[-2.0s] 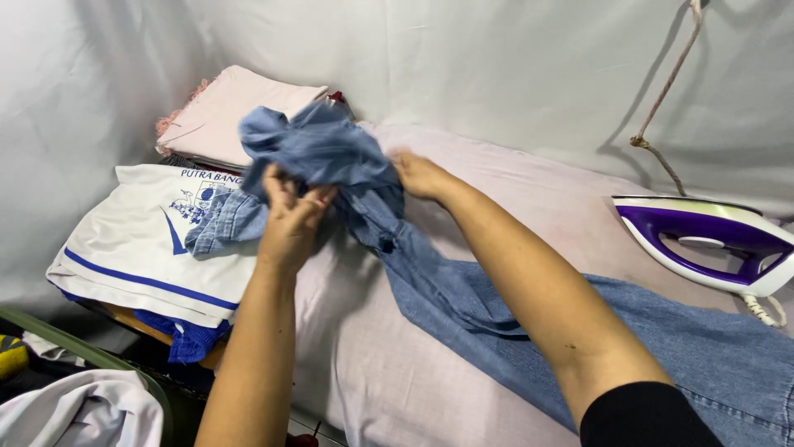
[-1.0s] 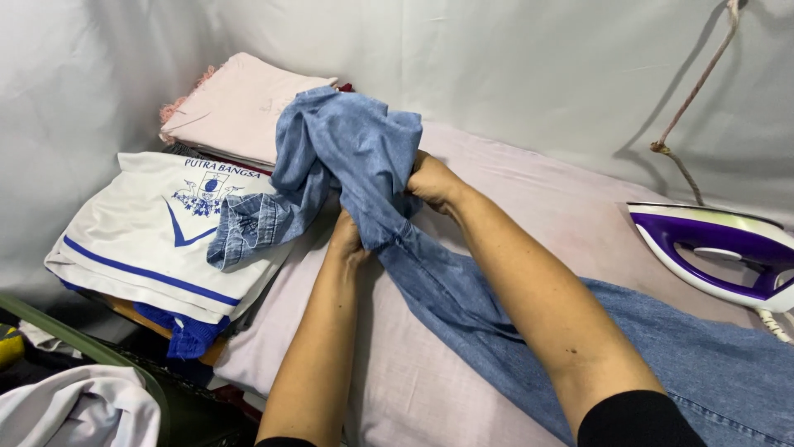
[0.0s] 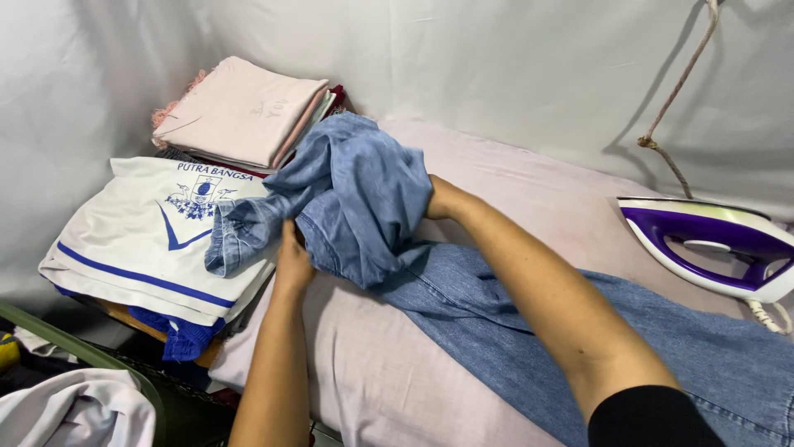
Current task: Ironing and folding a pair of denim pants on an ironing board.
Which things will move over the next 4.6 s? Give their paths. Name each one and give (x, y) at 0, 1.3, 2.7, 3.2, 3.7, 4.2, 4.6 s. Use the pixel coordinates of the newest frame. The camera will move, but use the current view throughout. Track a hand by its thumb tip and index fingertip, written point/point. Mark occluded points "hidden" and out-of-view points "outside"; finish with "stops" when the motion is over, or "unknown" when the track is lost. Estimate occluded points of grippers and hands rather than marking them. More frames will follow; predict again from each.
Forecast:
blue denim pants: (457, 296) (453, 297) (457, 302) (483, 313) (475, 314) (490, 324) (485, 321)
left hand: (327, 240)/(300, 214) (455, 382)/(454, 376) (582, 275)/(581, 251) (589, 304)/(612, 275) (631, 414)/(624, 335) outside outside
right hand: (408, 215)/(395, 197) (640, 339)/(631, 336) outside (757, 362)/(782, 340) (747, 374)/(767, 339) outside outside

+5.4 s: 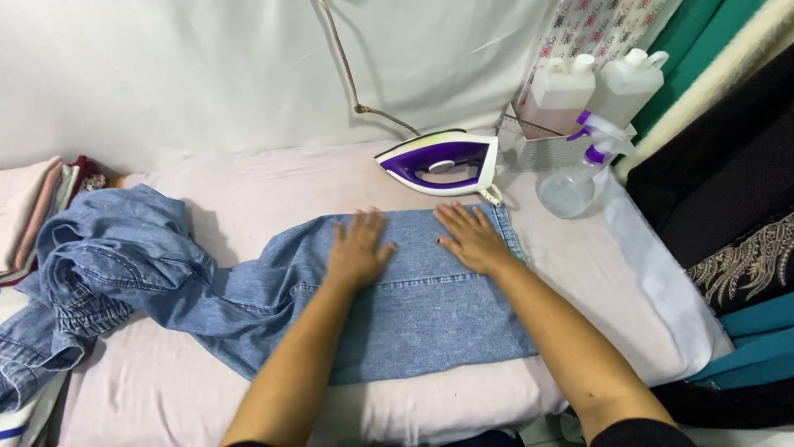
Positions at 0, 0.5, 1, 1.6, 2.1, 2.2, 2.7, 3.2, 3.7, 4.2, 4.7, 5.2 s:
purple and white iron: (443, 164) (443, 164) (443, 164) (438, 165) (452, 282) (434, 258) (440, 215) (403, 219) (435, 220) (410, 241) (495, 305) (386, 340)
left hand: (396, 245)/(383, 213) (419, 317)/(402, 273) (411, 331)/(378, 276) (408, 318)/(387, 271) (316, 229)/(298, 206) (304, 222)/(293, 217) (410, 400)/(411, 339) (404, 384)/(406, 339) (390, 381)/(402, 339) (386, 377)/(398, 347) (299, 383)/(306, 365) (279, 382)/(281, 380)
right hand: (437, 239)/(432, 210) (432, 284)/(432, 250) (470, 258)/(474, 246) (427, 172)/(437, 156) (413, 293)/(443, 270) (396, 268)/(424, 247) (397, 210)/(414, 191) (362, 224)/(380, 203) (386, 209)/(418, 200) (372, 233)/(389, 209) (460, 284)/(487, 263) (345, 343)/(366, 308)

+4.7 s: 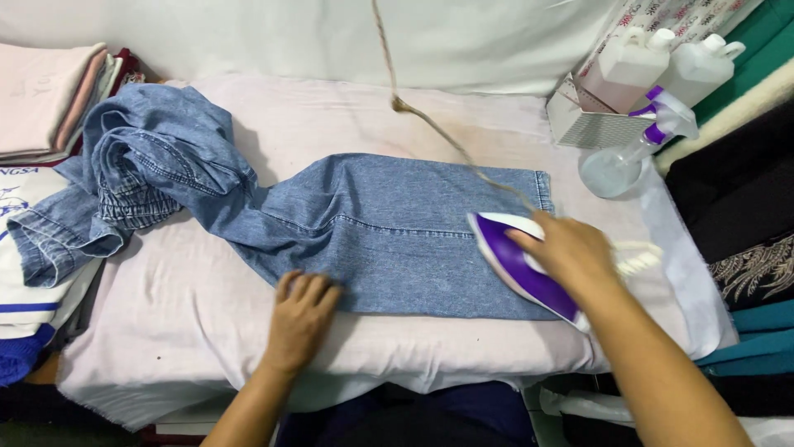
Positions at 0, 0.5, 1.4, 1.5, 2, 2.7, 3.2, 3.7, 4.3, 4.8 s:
purple and white iron: (536, 263) (430, 276) (481, 300) (426, 299) (543, 299) (408, 182) (524, 182) (399, 160) (464, 179) (468, 209)
left hand: (333, 303)/(341, 289) (315, 298)/(318, 296) (306, 295)/(310, 297) (297, 291)/(305, 292) (321, 300)/(334, 282) (415, 357)/(410, 296) (436, 301)/(438, 250) (439, 311)/(436, 259) (437, 309)/(435, 259) (403, 288)/(376, 239)
right hand: (506, 238)/(532, 224) (389, 271)/(409, 244) (448, 303)/(466, 272) (391, 308)/(411, 278) (513, 290)/(536, 271) (371, 166)/(401, 157) (498, 178)/(522, 161) (358, 147)/(391, 140) (436, 173)/(450, 156) (433, 184)/(462, 194)

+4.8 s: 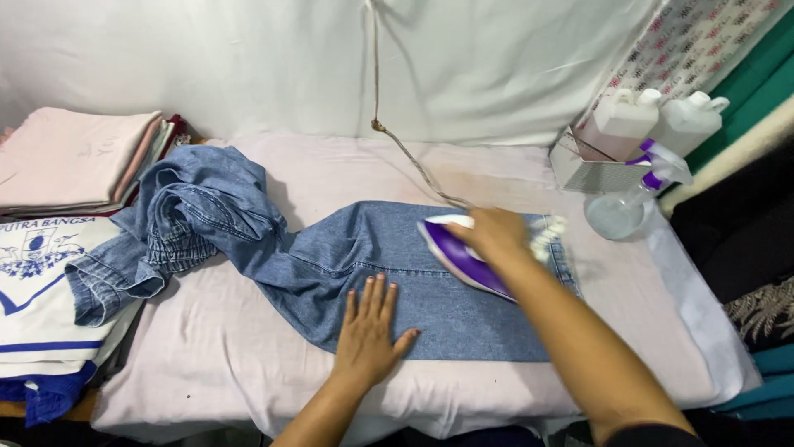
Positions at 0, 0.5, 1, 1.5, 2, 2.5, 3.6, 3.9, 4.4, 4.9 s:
blue denim pants: (323, 263) (323, 263) (323, 263) (323, 263) (323, 263) (323, 263) (323, 263) (328, 267) (341, 278) (365, 260)
purple and white iron: (478, 255) (473, 304) (494, 312) (467, 335) (501, 313) (427, 222) (489, 174) stops
left hand: (417, 332)/(391, 283) (357, 327)/(336, 286) (337, 324)/(307, 280) (325, 323)/(305, 282) (339, 321)/(315, 284) (439, 348)/(423, 291) (437, 351)/(423, 293) (443, 379)/(445, 332) (338, 234)/(338, 224) (365, 210)/(362, 207)
right hand: (443, 232)/(472, 240) (442, 289)/(465, 279) (456, 293)/(479, 281) (432, 325)/(455, 309) (466, 291)/(493, 286) (390, 204)/(415, 203) (509, 230)/(521, 211) (540, 269)/(572, 263) (487, 243)/(504, 256) (523, 257)/(530, 250)

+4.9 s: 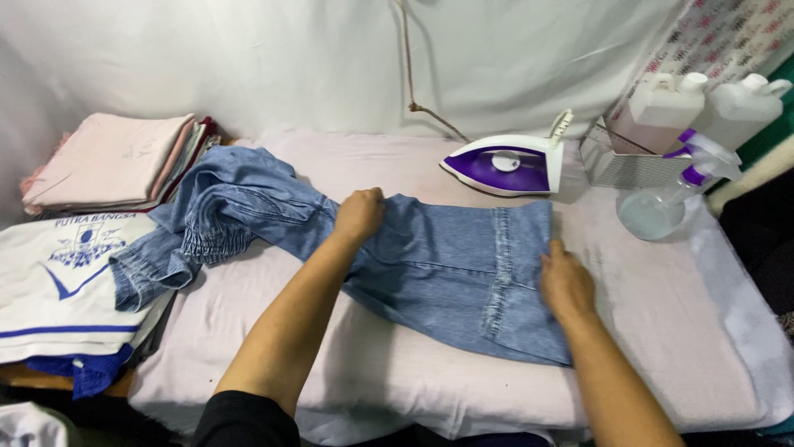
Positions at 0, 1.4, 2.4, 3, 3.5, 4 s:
blue denim pants: (378, 255) (407, 250) (421, 262) (411, 292) (424, 285) (420, 293)
left hand: (382, 206)/(380, 203) (305, 231)/(287, 220) (246, 294)/(253, 288) (194, 312)/(192, 303) (370, 240)/(379, 200) (321, 173)/(337, 150)
right hand: (544, 255)/(553, 248) (369, 189)/(370, 185) (419, 304)/(420, 293) (436, 358)/(437, 352) (543, 357)/(539, 346) (465, 277)/(465, 272)

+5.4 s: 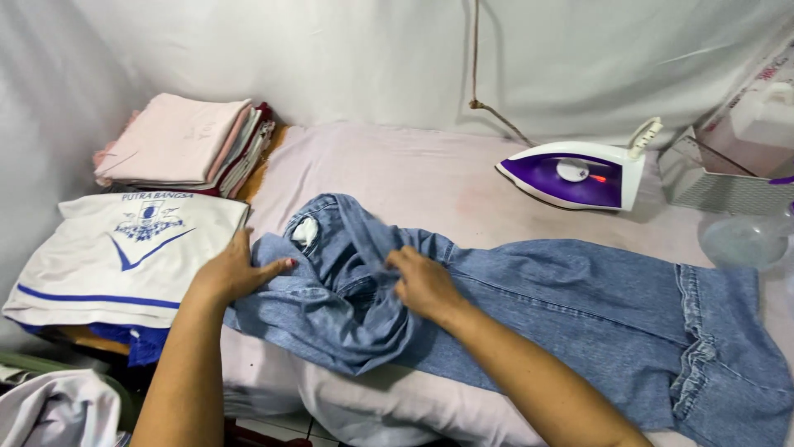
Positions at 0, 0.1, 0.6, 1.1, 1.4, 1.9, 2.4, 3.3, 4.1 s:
blue denim pants: (478, 298) (483, 301) (469, 302) (468, 312) (474, 300) (479, 308) (485, 313) (478, 300) (492, 290)
left hand: (292, 267)/(245, 228) (285, 273)/(248, 256) (332, 279)/(329, 263) (307, 257)/(273, 250) (265, 275)/(264, 252) (282, 290)/(279, 281) (299, 328)/(289, 329) (277, 179)/(283, 182) (398, 207)/(398, 200)
right hand: (395, 284)/(386, 264) (409, 273)/(401, 260) (363, 330)/(347, 268) (376, 246)/(388, 218) (379, 284)/(375, 287) (383, 353)/(395, 338) (406, 346)/(417, 338) (407, 348)/(414, 339) (569, 216)/(576, 217)

